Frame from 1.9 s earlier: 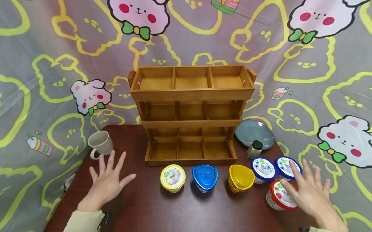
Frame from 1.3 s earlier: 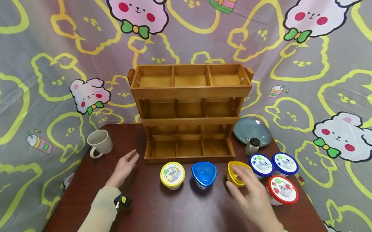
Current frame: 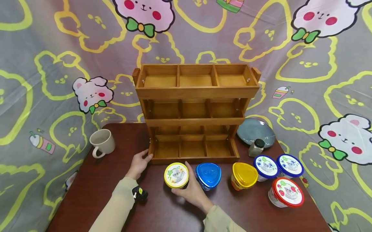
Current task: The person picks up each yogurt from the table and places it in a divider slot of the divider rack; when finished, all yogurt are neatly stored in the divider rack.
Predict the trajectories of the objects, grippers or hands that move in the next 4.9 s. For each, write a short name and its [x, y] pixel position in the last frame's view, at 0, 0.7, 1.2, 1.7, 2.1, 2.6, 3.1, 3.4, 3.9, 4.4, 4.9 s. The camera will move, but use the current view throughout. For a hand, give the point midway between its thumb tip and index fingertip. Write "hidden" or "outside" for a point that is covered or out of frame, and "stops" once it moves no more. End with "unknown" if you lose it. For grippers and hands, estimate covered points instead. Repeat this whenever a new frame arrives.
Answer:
yogurt cup with round yellow-rimmed lid: [176, 177] [175, 176] [173, 167] [169, 147] [164, 143] [165, 140] [163, 143] stops
right hand: [179, 176] [176, 177] [174, 167] [170, 147] [165, 143] [165, 141] [164, 143] [165, 145] [165, 145] [165, 144] [171, 146]

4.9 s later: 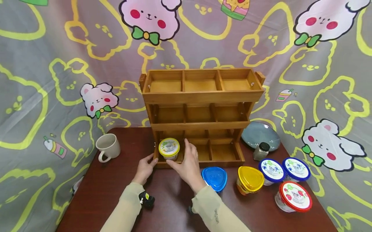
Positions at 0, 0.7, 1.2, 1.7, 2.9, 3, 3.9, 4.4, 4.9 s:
yogurt cup with triangular blue lid: [214, 179] [214, 179] [215, 179] [214, 179] [214, 178] [214, 178] [212, 157] [207, 150] [203, 143]
right hand: [177, 150] [222, 174] [220, 176] [219, 176] [217, 177] [217, 177] [215, 155] [210, 148] [206, 140]

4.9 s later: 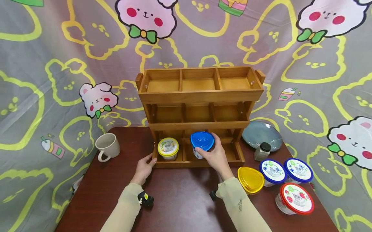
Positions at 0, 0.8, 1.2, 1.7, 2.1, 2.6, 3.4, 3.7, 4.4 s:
right hand: [205, 141] [201, 141] [200, 143] [199, 144] [199, 144] [203, 143] [252, 164] [258, 172] [253, 178]

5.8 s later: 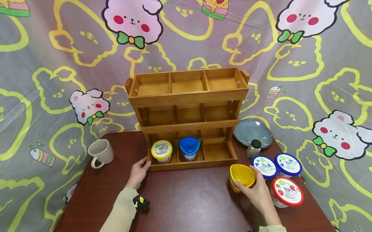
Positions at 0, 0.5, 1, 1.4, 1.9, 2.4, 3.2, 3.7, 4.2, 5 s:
yogurt cup with triangular yellow lid: [242, 177] [241, 176] [239, 160] [231, 147] [223, 143] [220, 143] [217, 145] stops
right hand: [244, 174] [244, 173] [243, 158] [235, 144] [227, 139] [222, 138] [220, 141] [223, 141] [254, 143] [297, 187]

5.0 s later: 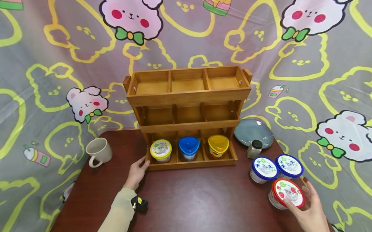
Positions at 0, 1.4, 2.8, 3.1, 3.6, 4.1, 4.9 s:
strawberry yogurt tub with red-rimmed lid: [286, 195] [287, 194] [260, 184] [238, 187] [220, 165] [208, 108] [151, 61]
right hand: [299, 189] [294, 194] [265, 183] [241, 184] [224, 163] [210, 105] [149, 53]

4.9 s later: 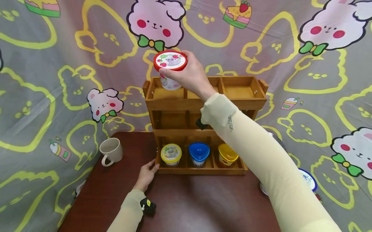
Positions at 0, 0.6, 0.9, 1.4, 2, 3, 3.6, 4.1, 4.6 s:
strawberry yogurt tub with red-rimmed lid: [170, 68] [166, 83] stops
right hand: [172, 60] [166, 77] [168, 79] [168, 79] [195, 67] [301, 181] [294, 192] [288, 187] [284, 183]

